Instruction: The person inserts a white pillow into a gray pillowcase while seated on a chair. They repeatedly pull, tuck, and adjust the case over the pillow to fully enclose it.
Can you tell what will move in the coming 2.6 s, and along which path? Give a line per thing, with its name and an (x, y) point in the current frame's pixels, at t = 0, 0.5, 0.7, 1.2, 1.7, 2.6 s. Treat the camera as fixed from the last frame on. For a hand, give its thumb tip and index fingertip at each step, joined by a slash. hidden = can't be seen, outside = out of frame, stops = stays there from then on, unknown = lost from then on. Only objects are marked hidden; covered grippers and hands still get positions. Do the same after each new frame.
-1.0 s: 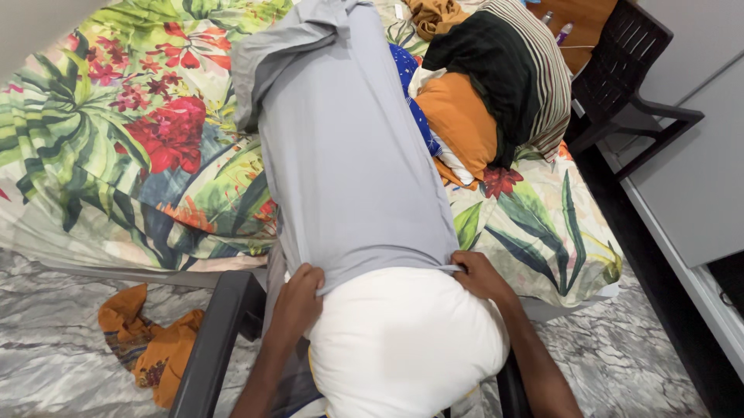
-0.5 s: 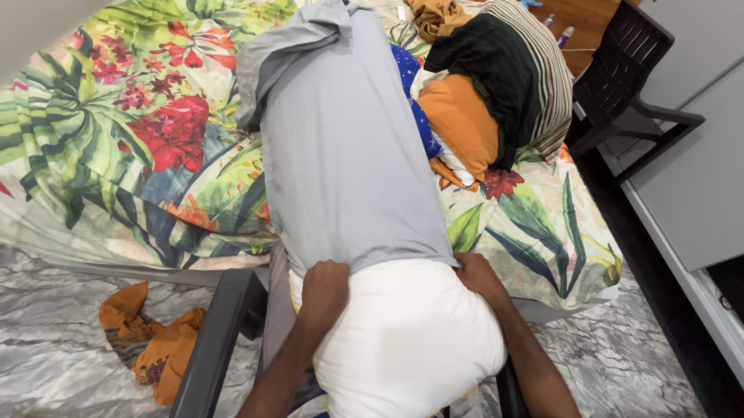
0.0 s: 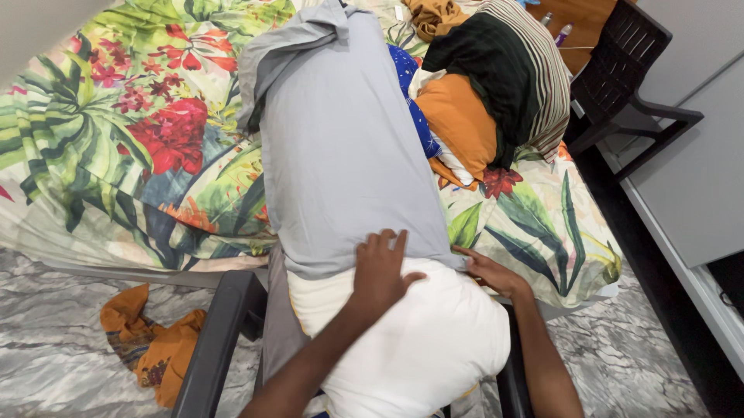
white pillow: (413, 331) (413, 331) (417, 328) (419, 337) (416, 329) (482, 263)
gray pillowcase: (345, 151) (345, 151) (343, 145) (344, 149) (345, 144) (293, 158)
left hand: (423, 275)/(402, 236) (415, 265)/(407, 269) (414, 249)/(377, 221) (409, 258)/(413, 254) (400, 242)/(378, 220) (428, 279)/(418, 263)
right hand: (464, 268)/(456, 257) (457, 262)/(451, 254) (453, 252)/(448, 247) (457, 244)/(453, 248) (437, 241)/(438, 241) (420, 253)/(416, 247)

